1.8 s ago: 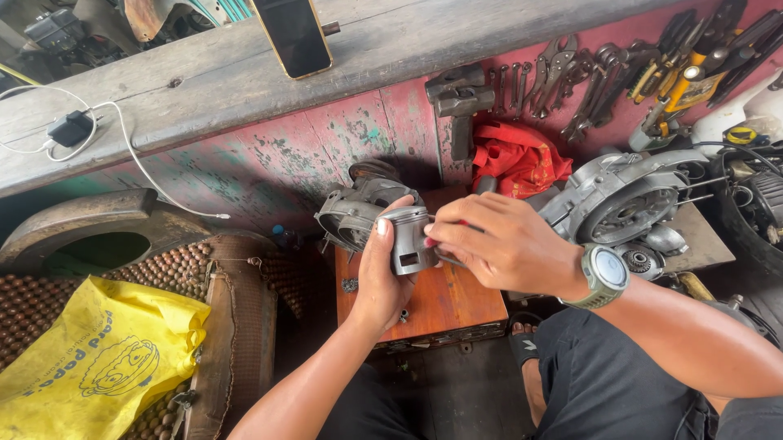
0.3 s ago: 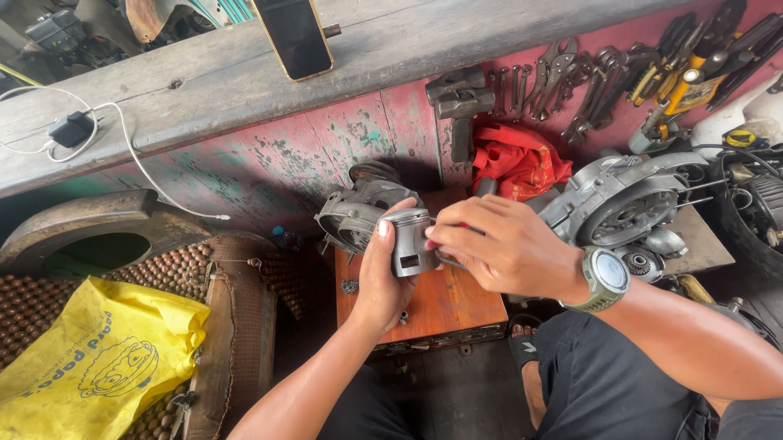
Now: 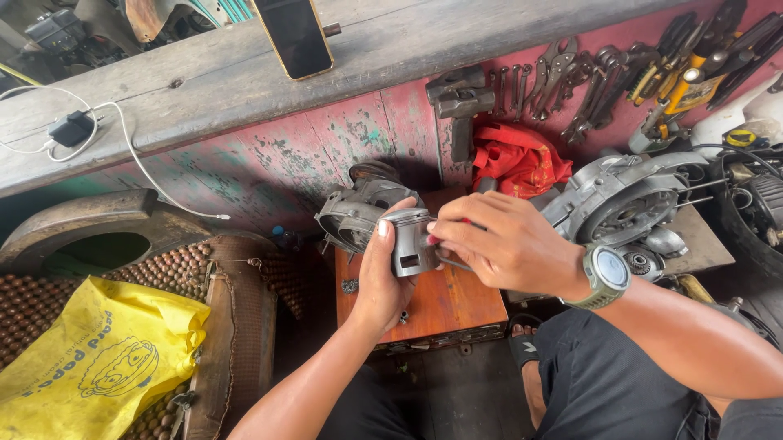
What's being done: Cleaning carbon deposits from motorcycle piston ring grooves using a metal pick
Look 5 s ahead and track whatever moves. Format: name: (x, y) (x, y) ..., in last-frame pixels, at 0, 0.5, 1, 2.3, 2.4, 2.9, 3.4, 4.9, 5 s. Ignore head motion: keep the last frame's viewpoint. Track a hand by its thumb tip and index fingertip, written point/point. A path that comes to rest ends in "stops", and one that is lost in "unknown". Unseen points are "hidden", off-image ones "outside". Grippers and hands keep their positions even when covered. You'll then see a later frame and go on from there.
left hand: (381, 226)/(410, 198) (381, 226)/(410, 199) (381, 228)/(410, 198) (382, 225)/(411, 200) (384, 226)/(414, 201) (385, 226)/(410, 200) (389, 226)/(412, 201) (405, 234)/(407, 201) (403, 234)/(407, 201)

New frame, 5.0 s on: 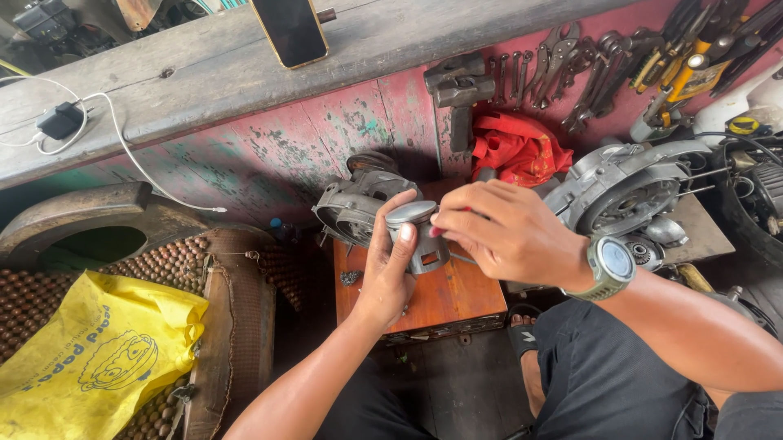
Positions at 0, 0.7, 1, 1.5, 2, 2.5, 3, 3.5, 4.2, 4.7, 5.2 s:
red-handled metal pick: (436, 231) (437, 231) (440, 225) (438, 228) (442, 217) (439, 230) (441, 219) (439, 227) (441, 225) (439, 227) (443, 217)

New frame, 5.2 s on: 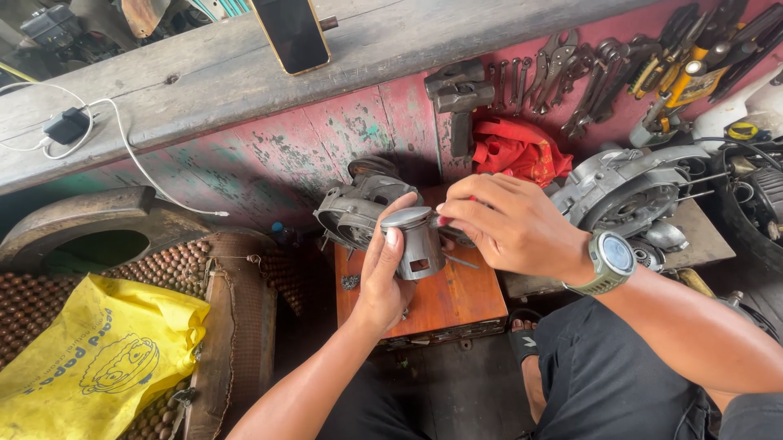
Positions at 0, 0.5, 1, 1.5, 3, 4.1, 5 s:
right hand: (451, 214)/(440, 214) (446, 227)/(430, 227) (450, 216)/(439, 215) (449, 227)/(433, 226) (450, 217)/(437, 216) (450, 222)/(437, 223) (450, 218)/(441, 217)

